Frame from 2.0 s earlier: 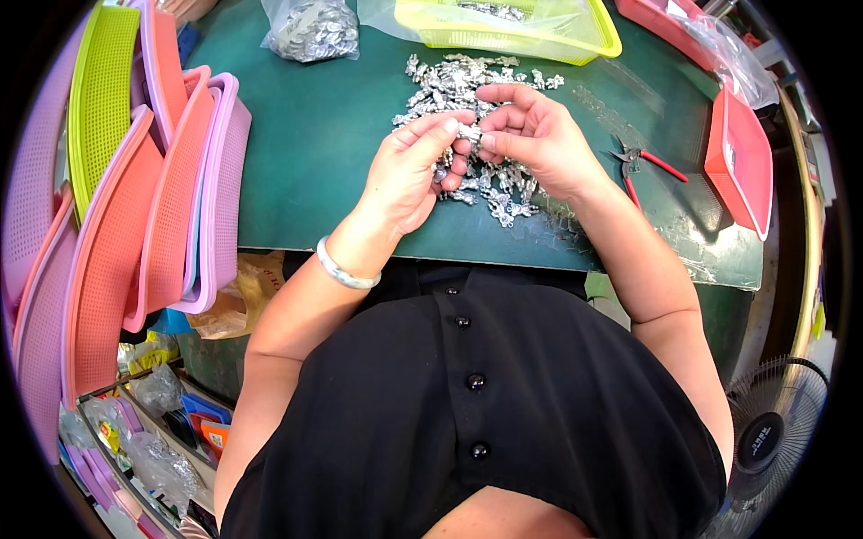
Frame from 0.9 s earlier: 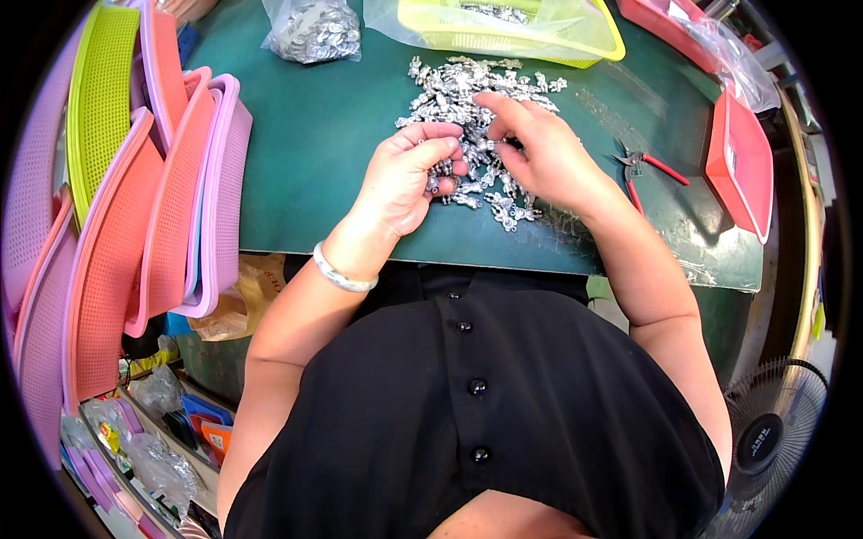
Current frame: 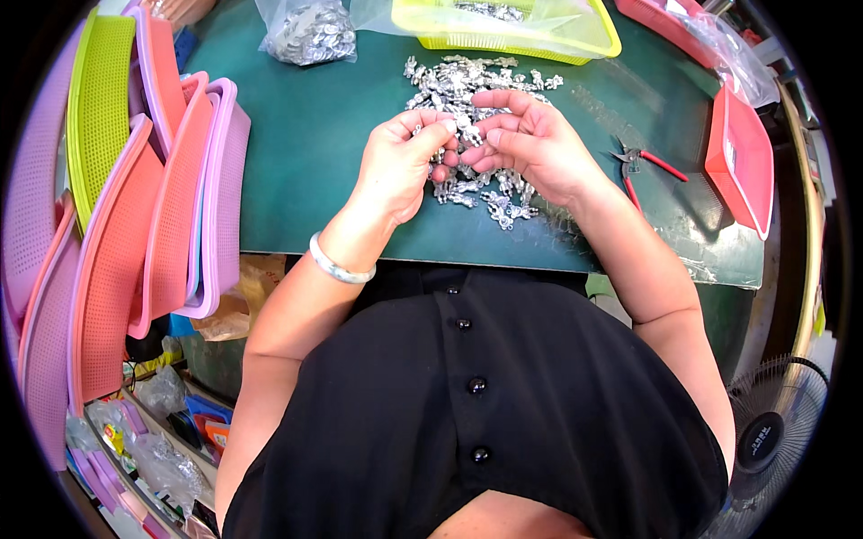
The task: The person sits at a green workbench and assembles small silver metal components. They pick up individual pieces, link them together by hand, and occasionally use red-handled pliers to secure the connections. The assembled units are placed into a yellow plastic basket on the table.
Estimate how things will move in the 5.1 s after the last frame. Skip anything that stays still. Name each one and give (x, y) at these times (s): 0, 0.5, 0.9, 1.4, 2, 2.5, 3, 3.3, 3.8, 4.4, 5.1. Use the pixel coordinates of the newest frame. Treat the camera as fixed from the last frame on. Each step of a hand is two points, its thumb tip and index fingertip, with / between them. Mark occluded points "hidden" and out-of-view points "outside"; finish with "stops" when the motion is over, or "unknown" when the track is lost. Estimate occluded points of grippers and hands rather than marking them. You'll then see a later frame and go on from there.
clear plastic bag with a few metal parts: (477, 18) (477, 18) (477, 18) (477, 18) (490, 4) (487, 22) stops
small silver metal piece: hidden hidden hidden hidden hidden hidden hidden (458, 147) (460, 133) stops
left hand: (450, 123)/(452, 123) (449, 124)/(456, 128) (443, 122)/(461, 124) (441, 117)/(458, 125) outside (415, 94)/(429, 93) (419, 122)/(425, 114) (447, 138)/(464, 144) (455, 125)/(454, 126) (444, 117)/(454, 127) (438, 126)/(461, 122)
right hand: (491, 133)/(475, 105) (481, 145)/(466, 113) (476, 152)/(466, 103) (482, 140)/(470, 118) (488, 139)/(480, 109) (497, 134)/(484, 109) (472, 116)/(454, 90) (481, 132)/(461, 103) (480, 139)/(465, 95) (479, 139)/(468, 93) (477, 148)/(464, 92)

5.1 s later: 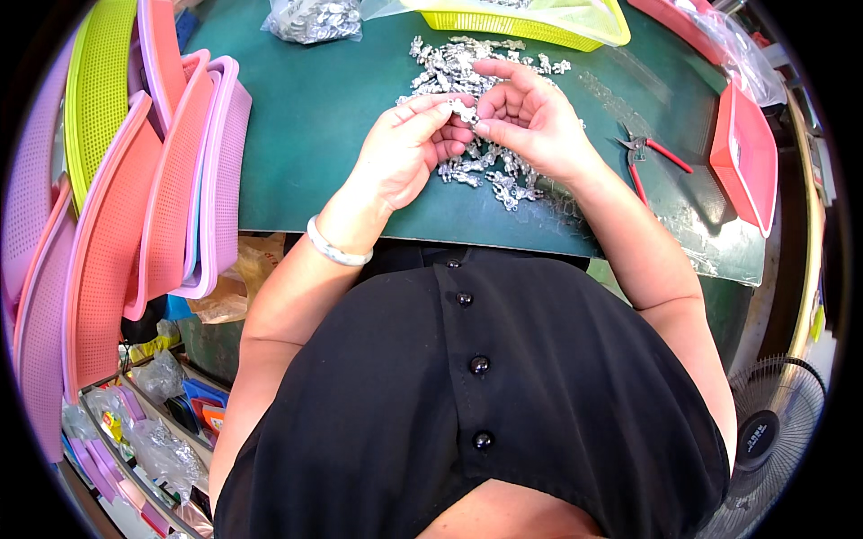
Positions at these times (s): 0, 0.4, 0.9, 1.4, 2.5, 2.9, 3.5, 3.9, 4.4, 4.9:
small silver metal piece: (464, 113) (418, 119) hidden hidden hidden hidden (448, 140) (445, 141) (434, 139) (427, 137)
small silver metal piece: hidden hidden hidden hidden hidden (476, 103) (482, 113) (469, 114) (457, 111) (437, 128)
left hand: (445, 103)/(467, 101) (413, 95)/(434, 98) (441, 116)/(449, 113) (472, 120)/(474, 125) (493, 150)/(476, 126) (464, 102)/(474, 91) (464, 107)/(481, 100) (455, 107)/(478, 110) (441, 107)/(473, 109) (437, 103)/(452, 115)
right hand: (483, 127)/(472, 71) (492, 124)/(471, 81) (487, 138)/(457, 89) (491, 114)/(481, 65) (507, 90)/(496, 65) (498, 100)/(485, 68) (498, 105)/(485, 67) (507, 95)/(491, 67) (511, 112)/(495, 86) (524, 134)/(492, 99)

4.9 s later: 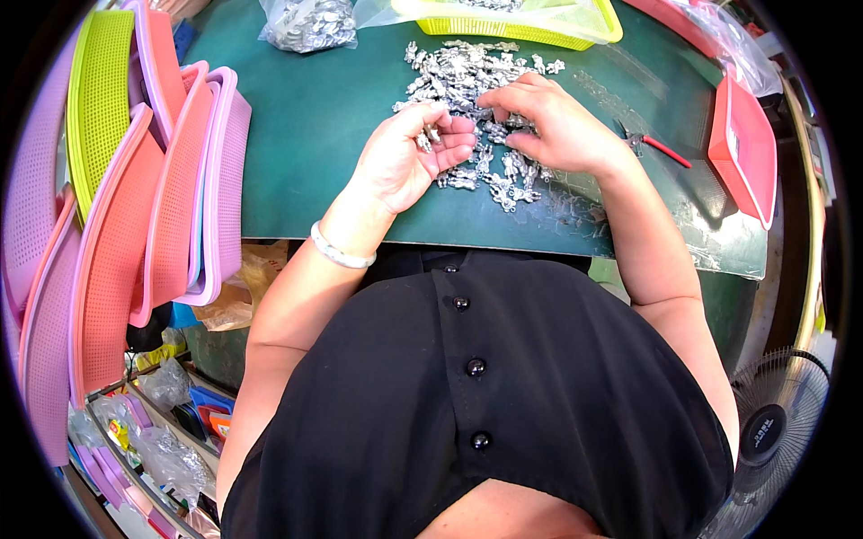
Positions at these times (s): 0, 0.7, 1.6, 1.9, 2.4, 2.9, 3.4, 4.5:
red-handled pliers: (636, 141) (636, 141) (636, 141) (636, 141) (636, 141) (628, 164) (655, 154) (432, 188)
clear plastic bag with a few metal parts: (485, 8) (485, 8) (485, 8) (485, 8) outside outside outside outside
small silver metal piece: hidden (477, 113) hidden hidden hidden hidden outside (376, 164)
left hand: (432, 108)/(447, 119) (463, 122)/(464, 115) (462, 103)/(463, 104) (499, 19)/(511, 22) outside outside outside (367, 171)/(382, 163)
right hand: (520, 135)/(487, 102) (497, 112)/(484, 80) (538, 121)/(534, 82) (651, 184)/(667, 144) (637, 205)/(656, 144) (644, 209)/(649, 160) (662, 179)/(650, 157) (454, 230)/(442, 198)

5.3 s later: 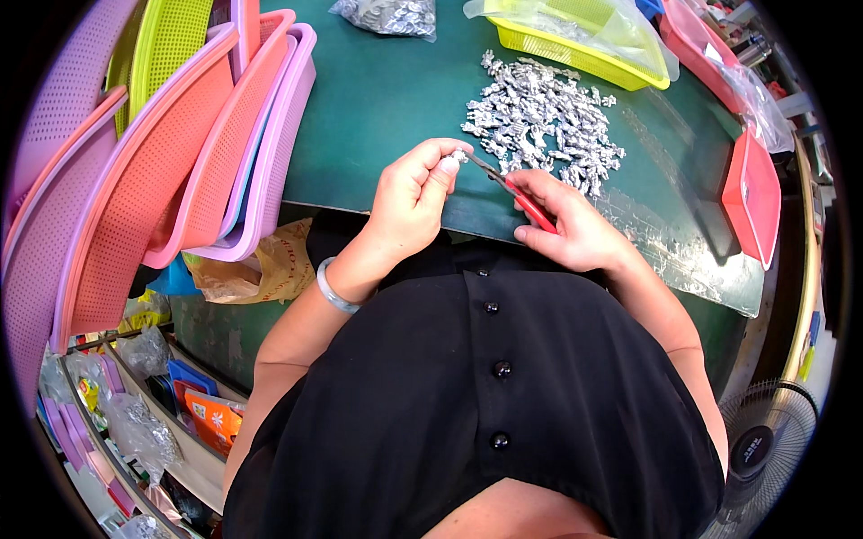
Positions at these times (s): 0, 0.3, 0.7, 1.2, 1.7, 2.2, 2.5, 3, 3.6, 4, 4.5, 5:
red-handled pliers: (514, 190) (513, 192) (518, 191) (521, 195) (524, 200) (535, 206) (541, 222) (551, 228) (558, 217) (568, 202) (570, 196) (571, 195)
small silver metal piece: (460, 156) (463, 166) (468, 165) (466, 173) (471, 184) (481, 195) (487, 221) (497, 233) (500, 223) (507, 205) (510, 196) (510, 197)
left hand: (454, 160)/(464, 159) (458, 167)/(461, 164) (466, 171)/(467, 171) (475, 177)/(468, 180) (479, 185)/(473, 185) (482, 201)/(493, 189) (488, 226)/(488, 215) (483, 234)/(497, 222) (479, 216)/(499, 208) (485, 205)/(503, 196) (489, 198)/(504, 188) (488, 199)/(507, 189)
right hand: (522, 235)/(511, 182) (527, 235)/(516, 185) (531, 235)/(517, 186) (537, 240)/(522, 188) (544, 239)/(529, 196) (555, 242)/(539, 202) (562, 242)/(549, 207) (572, 239)/(556, 210) (577, 216)/(568, 193) (588, 199)/(582, 177) (584, 210)/(575, 176) (582, 211)/(573, 177)

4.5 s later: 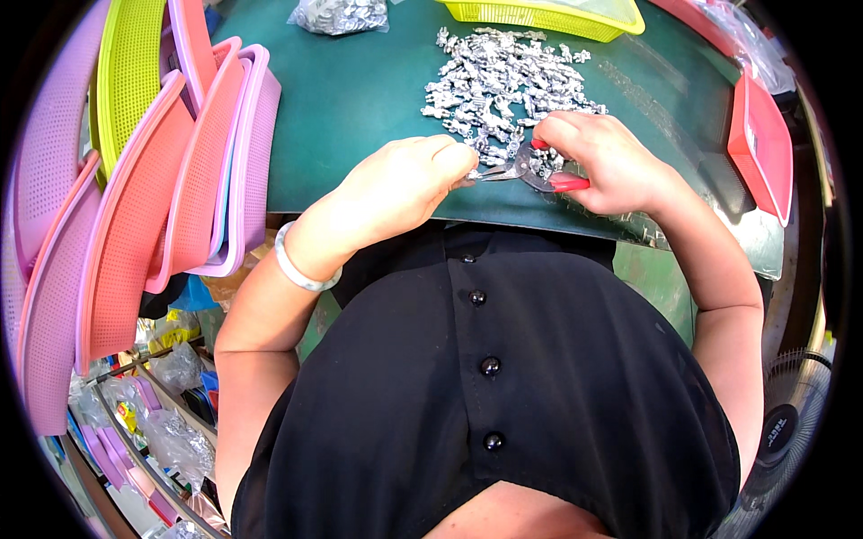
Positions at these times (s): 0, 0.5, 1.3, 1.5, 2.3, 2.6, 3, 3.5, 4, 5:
red-handled pliers: (527, 167) (527, 166) (525, 164) (524, 163) (524, 177) (521, 176) (519, 170) (515, 169) (492, 175) (474, 171)
small silver metal piece: (473, 175) (474, 176) (471, 178) (472, 175) (474, 189) (470, 183) (467, 176) (461, 168) (431, 178) (412, 176)
left hand: (453, 180)/(464, 168) (451, 182)/(467, 169) (446, 180)/(460, 169) (455, 180)/(469, 165) (475, 192)/(474, 184) (471, 186)/(468, 179) (471, 182)/(465, 173) (467, 176)/(459, 169) (440, 180)/(433, 175) (418, 177)/(415, 175)
right hand: (564, 179)/(546, 143) (561, 180)/(545, 145) (570, 165)/(552, 139) (572, 164)/(557, 138) (556, 187)/(539, 156) (554, 188)/(537, 155) (549, 188)/(534, 156) (546, 197)/(533, 164) (521, 196)/(509, 161) (512, 181)/(491, 153)

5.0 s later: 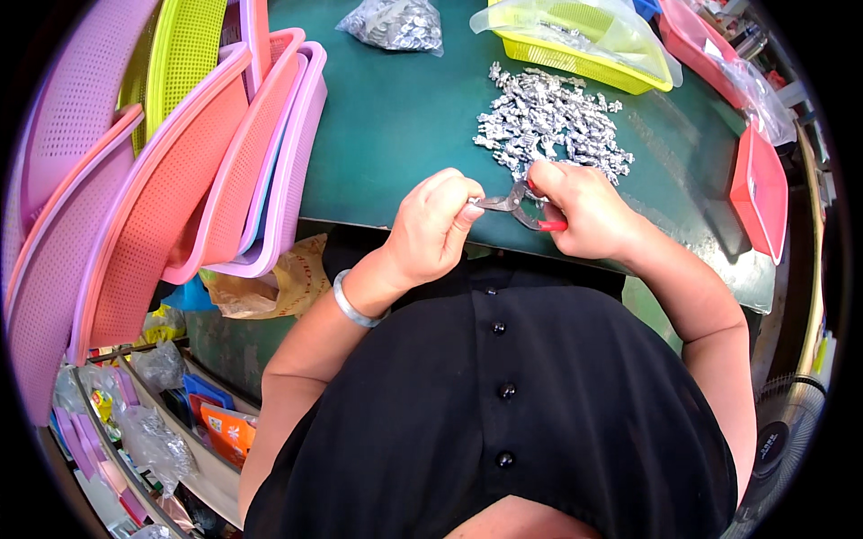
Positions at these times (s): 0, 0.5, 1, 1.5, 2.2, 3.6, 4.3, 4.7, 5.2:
red-handled pliers: (520, 203) (519, 192) (517, 202) (512, 195) (517, 200) (529, 205) (528, 191) (524, 192) (528, 184)
small silver metal piece: (473, 201) (464, 185) (466, 198) (462, 192) (474, 198) (491, 206) (474, 177) (485, 170) (485, 161)
left hand: (480, 202)/(474, 200) (473, 185)/(467, 187) (477, 198)/(471, 196) (476, 196)/(470, 192) (485, 200)/(477, 196) (498, 208)/(489, 202) (486, 187)/(483, 169) (477, 173)/(488, 147) (481, 172)/(487, 144)
right hand: (553, 216)/(539, 188) (548, 216)/(535, 183) (555, 222)/(541, 198) (551, 217)/(535, 193) (550, 220)/(538, 188) (561, 220)/(545, 191) (544, 222)/(549, 186) (535, 225)/(548, 195) (542, 211)/(555, 177)

